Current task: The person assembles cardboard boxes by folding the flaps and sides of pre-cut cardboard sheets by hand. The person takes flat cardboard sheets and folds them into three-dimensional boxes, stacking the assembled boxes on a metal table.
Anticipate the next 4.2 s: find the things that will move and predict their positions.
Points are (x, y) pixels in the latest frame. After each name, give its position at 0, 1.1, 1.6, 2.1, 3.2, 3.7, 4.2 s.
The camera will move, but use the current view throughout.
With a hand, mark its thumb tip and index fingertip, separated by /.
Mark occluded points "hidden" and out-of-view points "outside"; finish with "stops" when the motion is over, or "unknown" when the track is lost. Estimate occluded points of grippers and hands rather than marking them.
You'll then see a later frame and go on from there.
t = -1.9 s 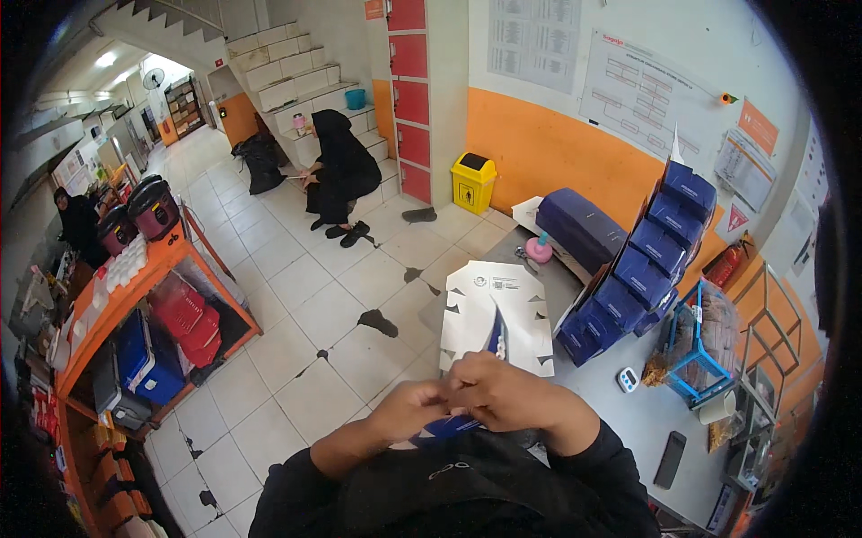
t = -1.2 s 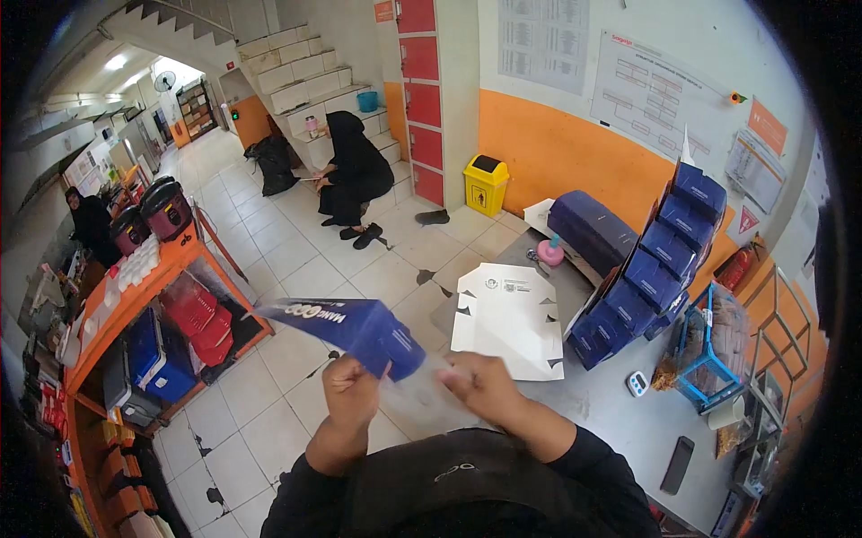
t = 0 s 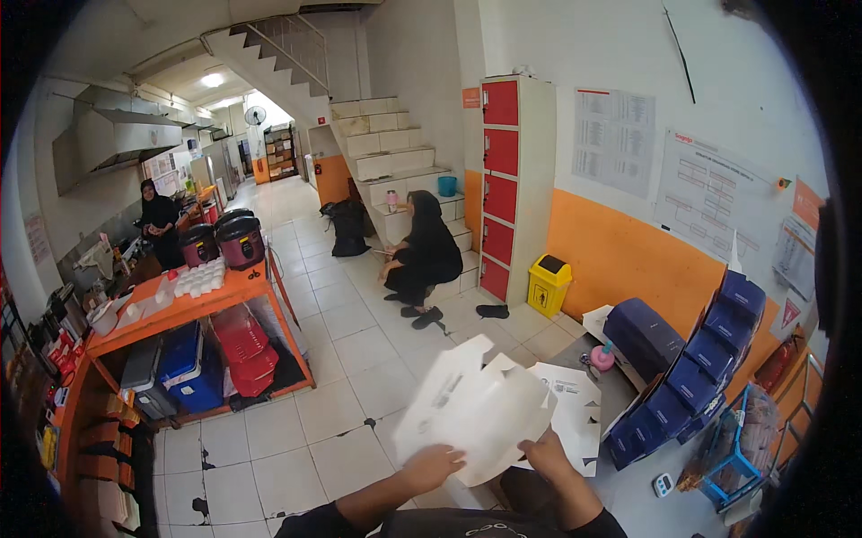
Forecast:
blue and white cardboard box: (474, 410) (439, 446) (491, 481) (504, 499) (669, 282) (791, 260) (762, 277)
left hand: (443, 465)/(465, 458) (469, 464)/(470, 456) (479, 490)/(489, 488) (494, 501)/(507, 493) (476, 476)/(479, 470) (478, 472)/(482, 464) (485, 479)/(489, 474)
right hand: (516, 437)/(534, 406) (476, 469)/(480, 455) (493, 457)/(490, 445) (511, 466)/(505, 459) (676, 384)/(667, 375) (791, 307)/(784, 297) (768, 312)/(765, 311)

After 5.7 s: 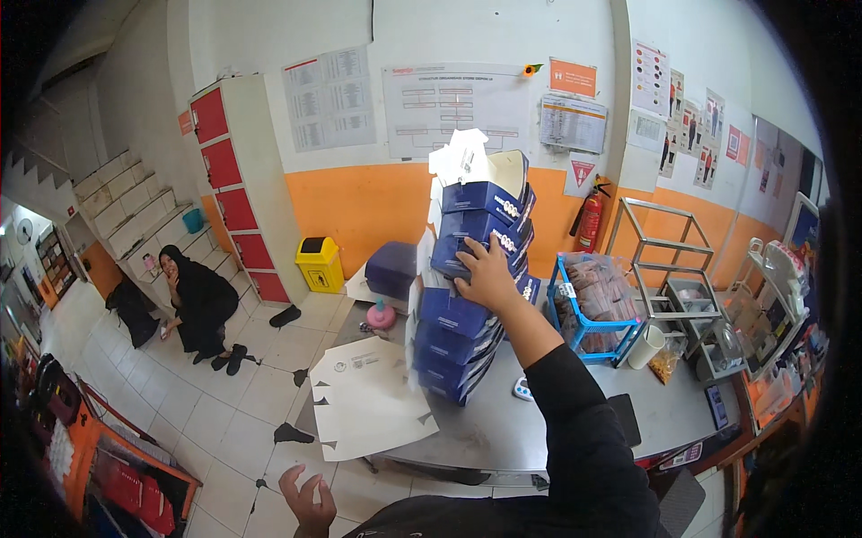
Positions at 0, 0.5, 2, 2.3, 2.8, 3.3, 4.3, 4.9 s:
blue and white cardboard box: (485, 178) (530, 195) (611, 237) (623, 244) (618, 242) (612, 242) (602, 239) (602, 239)
blue and white cardboard box: (369, 398) (369, 398) (369, 398) (369, 398) (369, 398) (369, 398) (353, 396) (354, 411)
loose stack of blue and orange boxes: (465, 289) (472, 298) (522, 288) (524, 291) (527, 291) (520, 291) (514, 300) (514, 300)
left hand: (320, 481)/(317, 474) (427, 400)/(382, 363) (443, 342)/(428, 310) (444, 339)/(434, 309) (462, 328)/(449, 301) (463, 327)/(448, 301) (360, 451)/(368, 422) (403, 446)/(399, 428)
right hand: (459, 277)/(460, 249) (454, 293)/(456, 269) (523, 284)/(530, 265) (518, 292)/(529, 267) (532, 291)/(550, 263) (541, 285)/(554, 265) (526, 353)/(533, 336) (398, 438)/(402, 397)

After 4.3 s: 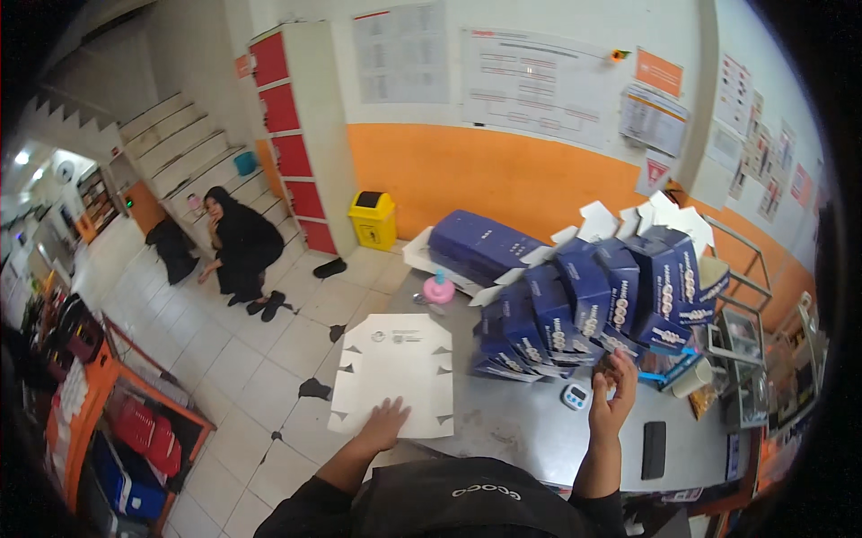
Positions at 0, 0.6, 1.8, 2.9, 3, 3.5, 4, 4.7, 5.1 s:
blue and white cardboard box: (395, 374) (399, 397) (372, 466) (230, 516) (229, 519) (244, 521) (257, 506) (218, 495) (210, 448)
left hand: (391, 433)/(406, 404) (443, 442)/(442, 422) (386, 478)/(385, 472) (251, 529)/(240, 515) (251, 531)/(239, 518) (248, 533)/(248, 527) (257, 534)/(264, 521) (198, 525)/(205, 509) (176, 493)/(184, 467)
right hand: (599, 371)/(610, 354) (441, 435)/(452, 389) (425, 483)/(409, 478) (263, 531)/(255, 528) (258, 534)/(249, 530) (232, 520)/(225, 510) (224, 488)/(217, 474) (212, 481)/(209, 478) (232, 405)/(224, 407)

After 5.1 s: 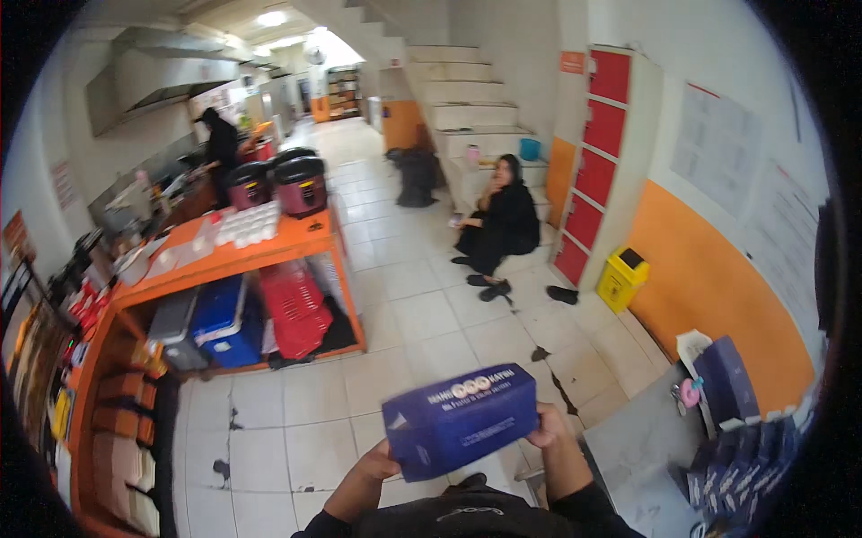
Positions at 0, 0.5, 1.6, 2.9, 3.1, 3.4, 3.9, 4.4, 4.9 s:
blue and white cardboard box: (461, 421) (474, 320) (560, 243) (605, 219) (617, 216) (631, 226) (670, 266) (719, 281) (755, 306)
left hand: (396, 456)/(421, 428) (482, 339)/(479, 333) (569, 259)/(571, 252) (599, 223)/(598, 226) (611, 222)/(609, 224) (630, 226)/(630, 228) (665, 257)/(672, 261) (722, 259)/(726, 270) (746, 286)/(750, 293)
right hand: (526, 398)/(514, 393) (480, 364)/(506, 321) (576, 271)/(575, 263) (603, 210)/(603, 208) (621, 206)/(622, 204) (636, 222)/(637, 220) (684, 293)/(686, 300) (689, 380)/(685, 390) (723, 338)/(723, 340)

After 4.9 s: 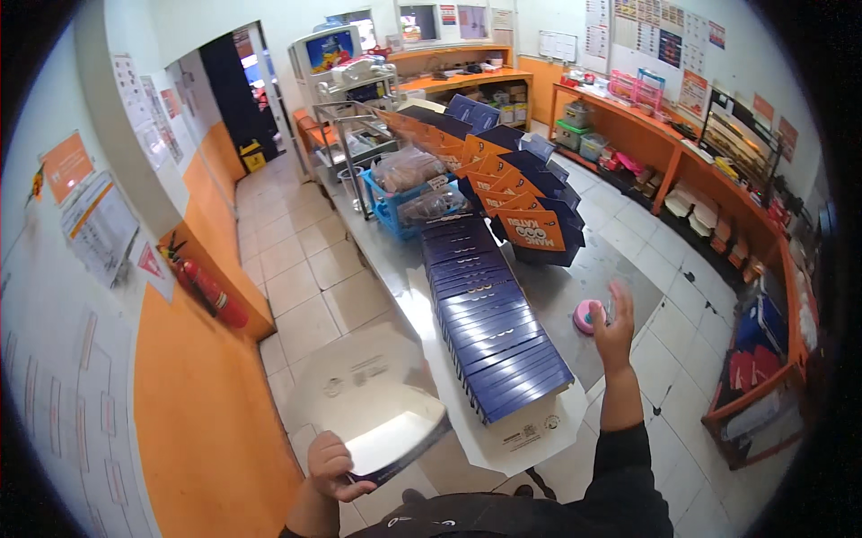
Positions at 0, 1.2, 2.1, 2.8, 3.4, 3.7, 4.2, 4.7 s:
blue and white cardboard box: (370, 410) (546, 475) (574, 421) (596, 413) (751, 258) (644, 107) (618, 90) hidden
tightly nested stack of blue boxes: (488, 316) (474, 336) (487, 337) (490, 351) (615, 329) (604, 315) (576, 290) (581, 284)
left hand: (369, 480)/(340, 464) (457, 231)/(444, 217) (441, 238)/(422, 225) (403, 262)/(411, 270) (427, 321)/(458, 307) (493, 378)/(496, 378) (490, 144)/(488, 99) (516, 155)/(519, 157)
right hand: (587, 308)/(608, 283) (549, 509)/(561, 505) (580, 438)/(613, 442) (563, 410)/(571, 400) (691, 355)/(709, 329) (669, 245)/(669, 214) (635, 211)/(647, 203) unknown

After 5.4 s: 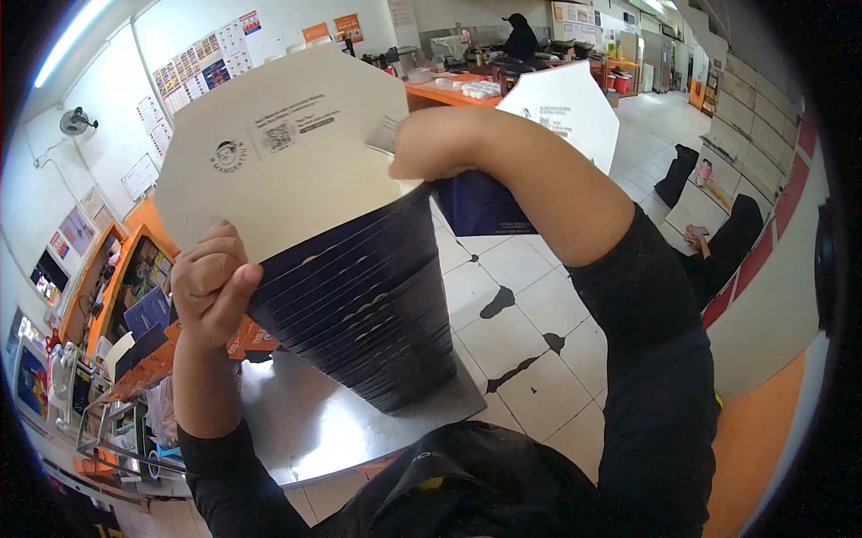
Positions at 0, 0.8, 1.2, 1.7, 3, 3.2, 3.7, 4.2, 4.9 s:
blue and white cardboard box: (532, 161) outside (285, 155) (241, 162) (253, 171) (254, 170) (265, 162) (279, 149) (279, 163)
tightly nested stack of blue boxes: (357, 309) (360, 319) (374, 334) (357, 345) (347, 367) (333, 366) (340, 354) (358, 345) (388, 336)
left hand: (262, 258)/(231, 283) (269, 285)/(263, 291) (318, 320)/(287, 274) (284, 300)/(278, 285) (269, 288)/(266, 279) (257, 280)/(270, 267) (264, 272)/(283, 256) (270, 274)/(281, 254) (243, 275)/(244, 260)
right hand: (409, 172)/(426, 163) (454, 29)/outside (383, 189)/(359, 167) (298, 234)/(261, 200) (282, 256)/(279, 230) (301, 241)/(297, 211) (325, 221)/(334, 190) (277, 198)/(304, 176) (248, 254)/(270, 249)

